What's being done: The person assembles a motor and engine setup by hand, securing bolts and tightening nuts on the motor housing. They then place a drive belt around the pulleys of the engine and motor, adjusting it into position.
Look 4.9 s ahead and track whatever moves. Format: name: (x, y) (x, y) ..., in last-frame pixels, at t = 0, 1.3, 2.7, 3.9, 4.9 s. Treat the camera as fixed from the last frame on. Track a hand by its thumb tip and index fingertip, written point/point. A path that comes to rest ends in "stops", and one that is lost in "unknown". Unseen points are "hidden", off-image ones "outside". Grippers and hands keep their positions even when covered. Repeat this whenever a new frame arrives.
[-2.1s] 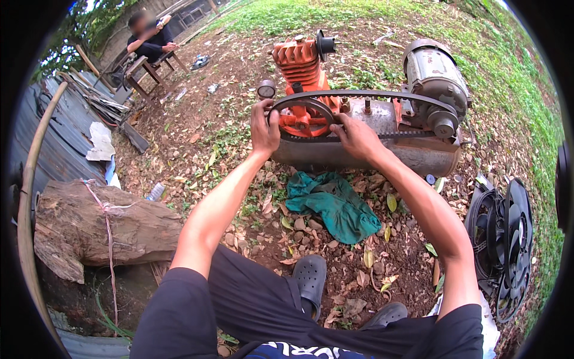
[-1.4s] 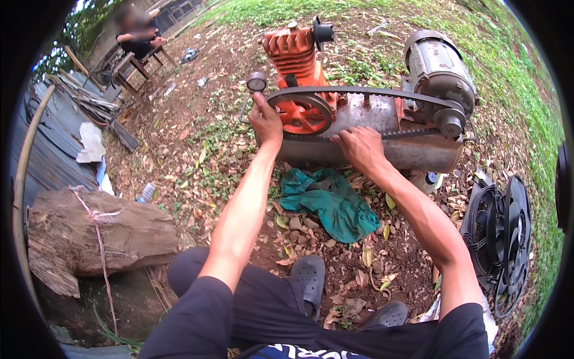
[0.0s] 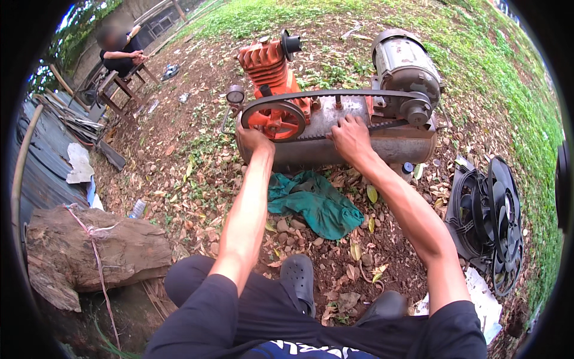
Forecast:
black drive belt: (334, 92) (333, 83) (330, 87) (336, 89) (352, 91)
left hand: (242, 120)/(245, 112) (230, 102)/(237, 107) (225, 100)/(234, 107) (226, 103)/(235, 109) (365, 33)/(378, 39)
right hand: (327, 136)/(335, 134) (381, 139)/(383, 133) (396, 101)/(401, 125) (419, 99)/(417, 119) (436, 76)/(433, 73)

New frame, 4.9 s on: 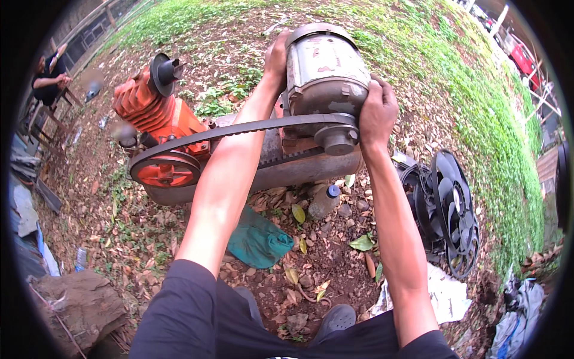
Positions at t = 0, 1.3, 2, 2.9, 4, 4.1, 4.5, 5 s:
left hand: (285, 30)/(302, 36) (283, 93)/(279, 90) (296, 190)/(298, 171) (391, 237)/(384, 229) (406, 277)/(410, 273) (411, 278)/(414, 274) (414, 266)/(415, 260) (373, 287)/(372, 280)
right hand: (375, 80)/(370, 75) (376, 80)/(368, 75) (399, 181)/(401, 182) (433, 205)/(435, 197) (443, 331)/(443, 328) (436, 335)/(438, 333) (423, 303)/(423, 300) (419, 289)/(419, 287)

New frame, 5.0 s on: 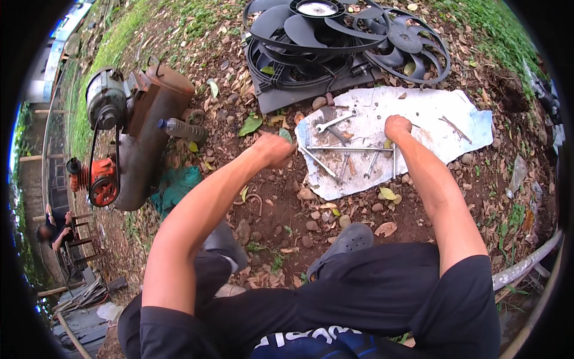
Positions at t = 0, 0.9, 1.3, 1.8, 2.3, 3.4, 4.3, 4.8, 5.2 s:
long T-handle socket wrench: (350, 149) (350, 149) (360, 136) (383, 114) stops
short metal socket wrench: (318, 162) (318, 162) (318, 162) (318, 162) (318, 163) (313, 154) (314, 147) stops
bunch of metal spanners: (335, 123) (335, 123) (335, 123) (335, 123) (335, 123) (332, 126) (347, 137) (349, 134) (345, 139)
left hand: (288, 158)/(285, 151) (335, 151)/(338, 143) (339, 134)/(345, 128) (330, 145)/(323, 140) (323, 159)/(311, 167) (348, 166)/(338, 163) (329, 156)/(330, 166) (317, 143)/(316, 146) (320, 144)/(320, 146)
right hand: (392, 128)/(394, 126) (400, 136)/(405, 137) (370, 142)/(376, 132) (386, 118)/(387, 115) (375, 161)/(381, 160) (343, 130)/(346, 122) (359, 158)/(357, 148) (358, 139)/(350, 132) (349, 128)/(344, 126)

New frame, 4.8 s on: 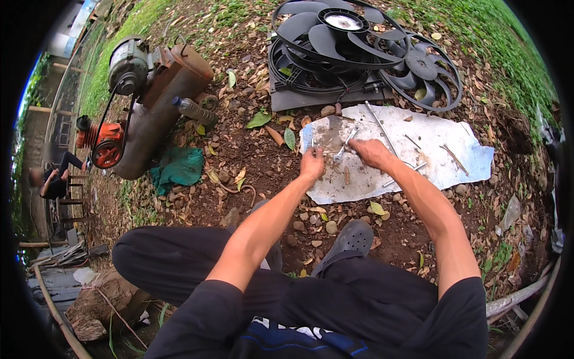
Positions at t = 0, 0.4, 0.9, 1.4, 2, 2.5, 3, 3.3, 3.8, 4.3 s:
bunch of metal spanners: (347, 144) (344, 149) (355, 147) (359, 147) (324, 155) (322, 152) (319, 150) (320, 153) (335, 159) (339, 156)
left hand: (316, 148)/(315, 151) (319, 150)/(319, 152) (333, 167)/(340, 178) (320, 169)/(333, 176) (303, 147)/(320, 148) (314, 147)/(315, 143) (313, 143)/(311, 138) (319, 148)/(317, 143) (327, 156)/(324, 155) (345, 159)/(337, 152)
right hand: (356, 151)/(349, 143) (349, 139)/(345, 137) (361, 153)/(363, 145) (353, 146)/(352, 144) (327, 149)/(318, 149) (322, 156)/(316, 146) (321, 145)/(316, 140) (323, 144)/(320, 144) (338, 151)/(338, 153) (357, 151)/(355, 148)

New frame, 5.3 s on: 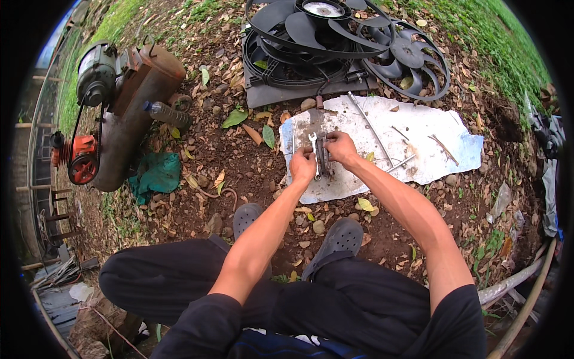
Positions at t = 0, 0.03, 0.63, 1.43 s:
left hand: (314, 153)/(310, 151) (313, 153)/(309, 151) (320, 151)/(308, 153) (300, 154)/(292, 151)
right hand: (326, 144)/(326, 139) (325, 145)/(324, 140) (336, 139)/(340, 142) (327, 147)/(335, 141)

